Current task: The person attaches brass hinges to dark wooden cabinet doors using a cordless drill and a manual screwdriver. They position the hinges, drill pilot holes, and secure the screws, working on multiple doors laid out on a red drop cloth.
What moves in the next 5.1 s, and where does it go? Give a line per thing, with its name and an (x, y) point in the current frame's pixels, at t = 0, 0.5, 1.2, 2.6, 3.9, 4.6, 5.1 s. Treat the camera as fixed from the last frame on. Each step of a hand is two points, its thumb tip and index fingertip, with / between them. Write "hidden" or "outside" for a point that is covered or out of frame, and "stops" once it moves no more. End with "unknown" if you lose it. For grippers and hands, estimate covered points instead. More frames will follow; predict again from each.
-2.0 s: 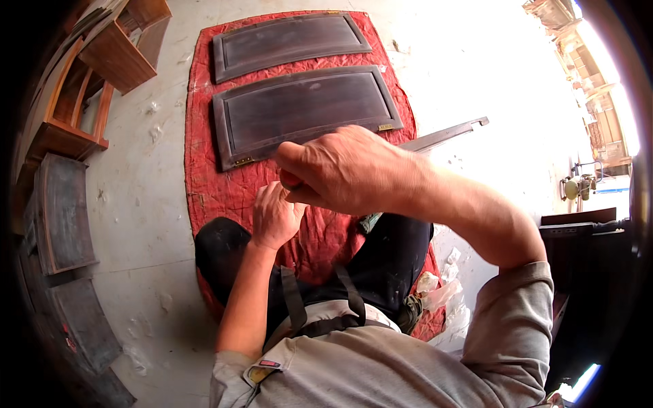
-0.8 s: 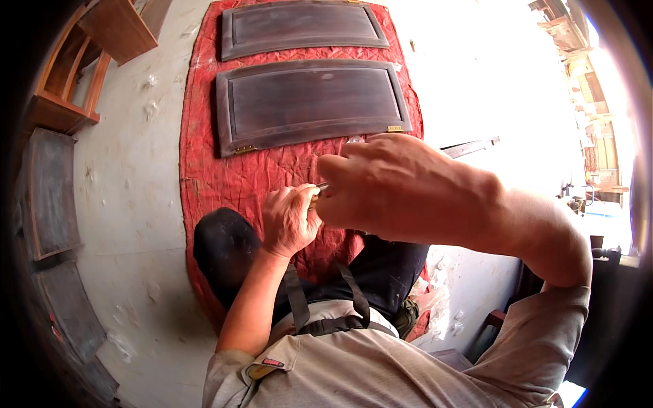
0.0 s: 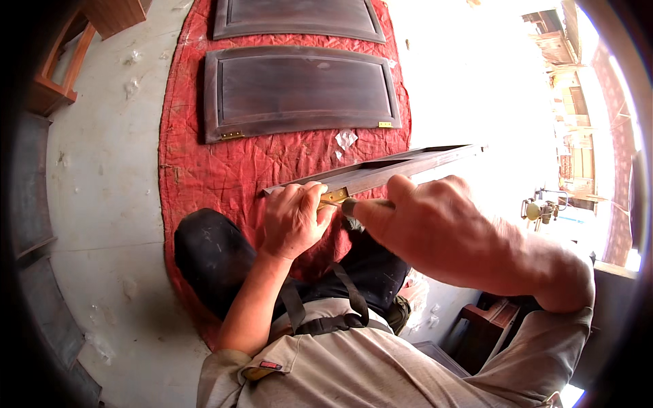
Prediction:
dark wooden cabinet door with brass hinges: (377, 171) (385, 175) (404, 164) (372, 140) (401, 167) (394, 166) (389, 167)
red and black screwdriver: (352, 207) (349, 213) (515, 164) (362, 273) hidden hidden hidden
left hand: (329, 205)/(322, 186) (329, 206)/(326, 197) (310, 197)/(320, 186) (254, 181)/(262, 164) (315, 203)/(314, 180) (324, 196)/(322, 177) (326, 195)/(322, 179)
right hand: (387, 226)/(386, 215) (385, 233)/(389, 223) (505, 208)/(514, 180) (378, 249)/(379, 250) (356, 200)/(356, 192) (328, 185)/(332, 182) (328, 186)/(334, 182)

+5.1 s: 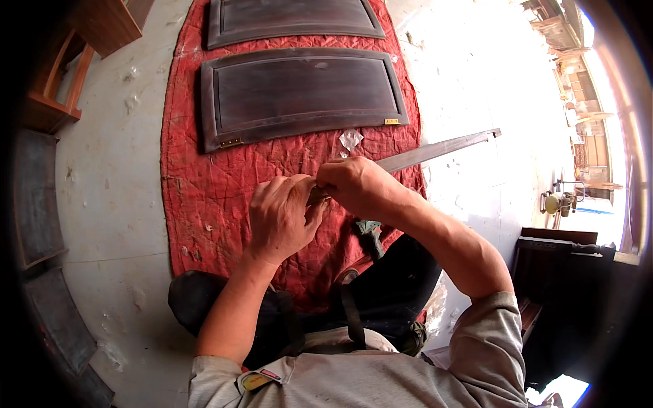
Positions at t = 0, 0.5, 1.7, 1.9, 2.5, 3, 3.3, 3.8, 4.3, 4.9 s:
dark wooden cabinet door with brass hinges: (390, 164) (395, 163) (407, 151) (397, 152) (397, 151) (394, 151) (393, 151) (392, 153) (383, 156) (347, 164)
red and black screwdriver: hidden hidden hidden (417, 289) (455, 188) (391, 169) (387, 169) (383, 173) (372, 172) (360, 169)
left hand: (322, 200)/(315, 182) (323, 200)/(313, 179) (291, 182)/(294, 166) (300, 185)/(302, 170) (314, 184)/(314, 174) (312, 184)/(312, 173) (312, 184)/(312, 174) (315, 185)/(315, 174) (315, 186)/(314, 176) (321, 185)/(317, 179)
right hand: (324, 189)/(330, 185) (322, 192)/(321, 187) (380, 282)/(378, 279) (420, 290)/(422, 283) (493, 213)/(506, 190) (429, 187)/(432, 167) (422, 184)/(426, 164) (419, 193)/(419, 178) (411, 192)/(410, 178) (382, 185)/(381, 165)

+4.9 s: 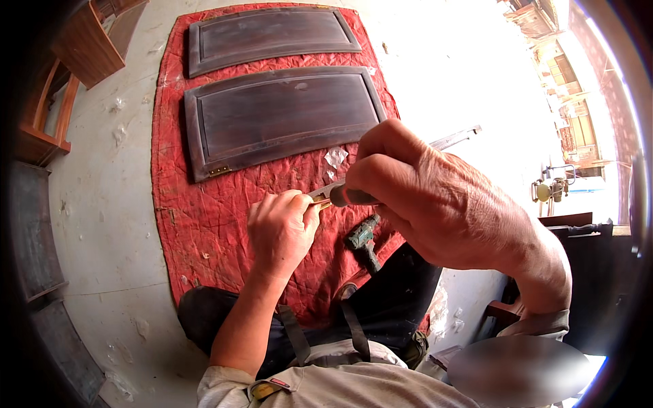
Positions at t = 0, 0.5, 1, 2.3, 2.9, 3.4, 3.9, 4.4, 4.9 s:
red and black screwdriver: (344, 196) (339, 201) (346, 196) (336, 202) (331, 201) (341, 201) (342, 200) (338, 204) (345, 207)
right hand: (367, 208)/(363, 191) (366, 213)/(359, 189) (371, 207)/(362, 184) (359, 210)/(360, 186) (363, 208)/(356, 191) (357, 201)/(361, 181) (372, 203)/(370, 183) (363, 219)/(360, 196) (365, 209)/(376, 196)

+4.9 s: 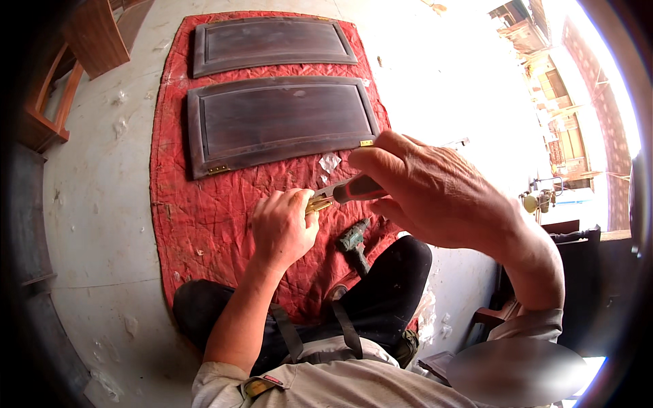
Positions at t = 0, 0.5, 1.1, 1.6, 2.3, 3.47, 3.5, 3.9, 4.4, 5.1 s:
left hand: (310, 213)/(309, 192) (309, 213)/(308, 191) (310, 214)/(309, 191) (309, 214)/(308, 193) (310, 213)/(309, 192) (309, 214)/(309, 193) (309, 214)/(309, 193) (308, 215)/(307, 191) (299, 215)/(297, 191) (297, 216)/(298, 189)
right hand: (364, 193)/(374, 181) (367, 190)/(374, 179) (366, 195)/(375, 176) (350, 194)/(354, 172) (361, 185)/(371, 171) (361, 186)/(369, 172) (363, 187)/(369, 174) (357, 187)/(373, 171) (355, 191)/(363, 171) (358, 189)/(378, 163)

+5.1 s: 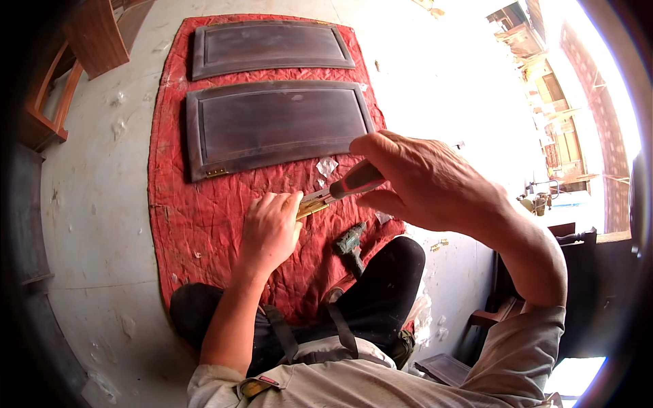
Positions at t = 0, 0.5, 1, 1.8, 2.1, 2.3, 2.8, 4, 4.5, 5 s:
dark wooden cabinet door with brass hinges: (323, 192) (321, 193) (348, 182) (328, 195) (351, 186) (348, 185) (363, 184) (347, 194) (352, 179) (374, 161)
red and black screwdriver: (345, 186) (340, 186) (333, 196) (335, 188) (326, 195) (344, 183) (340, 199) (346, 205) (402, 141) (409, 207)
left hand: (296, 219)/(298, 192) (295, 218)/(299, 192) (297, 216)/(299, 189) (297, 222)/(297, 196) (295, 220)/(293, 194) (299, 220)/(295, 195) (300, 223)/(297, 198) (300, 232)/(297, 207) (277, 220)/(271, 192) (252, 208)/(243, 185)
right hand: (358, 193)/(377, 168) (356, 188)/(369, 169) (363, 209)/(358, 192) (364, 189)/(378, 176) (360, 198)/(354, 190) (363, 187)/(372, 177) (374, 204)/(374, 190) (378, 218)/(378, 204) (414, 162)/(415, 147) (398, 211)/(395, 215)

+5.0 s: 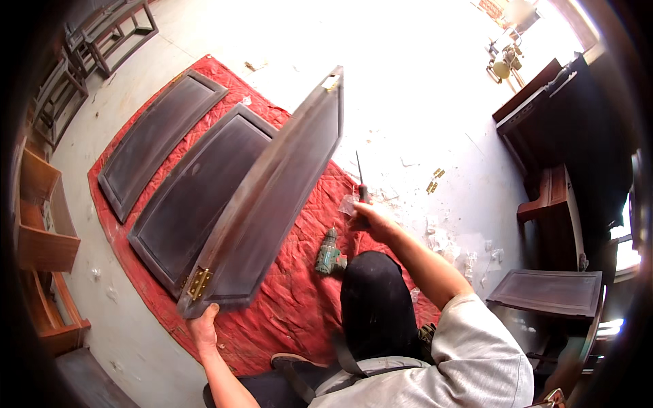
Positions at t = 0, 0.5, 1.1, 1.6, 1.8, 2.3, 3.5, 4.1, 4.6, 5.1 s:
dark wooden cabinet door with brass hinges: (267, 199) (267, 204) (248, 218) (219, 212) (222, 211) (206, 206) (207, 196) stops
red and black screwdriver: (362, 188) (343, 192) (332, 180) (300, 178) (302, 177) (275, 193) (276, 214) (440, 321) (521, 361) (550, 385)
left hand: (215, 305)/(200, 289) (217, 307)/(197, 286) (180, 291)/(181, 278) (154, 273)/(158, 264) (169, 270)/(177, 270) (163, 265)/(165, 271) (233, 392)/(223, 376) outside outside (189, 407)/(192, 392)
right hand: (352, 201)/(353, 207) (333, 192)/(334, 201) (320, 181)/(313, 184) (285, 179)/(284, 184) (287, 182)/(287, 185) (267, 208)/(270, 210) (266, 228)/(274, 227) (440, 331)/(440, 331) (520, 373)/(512, 366) (543, 387)/(540, 390)

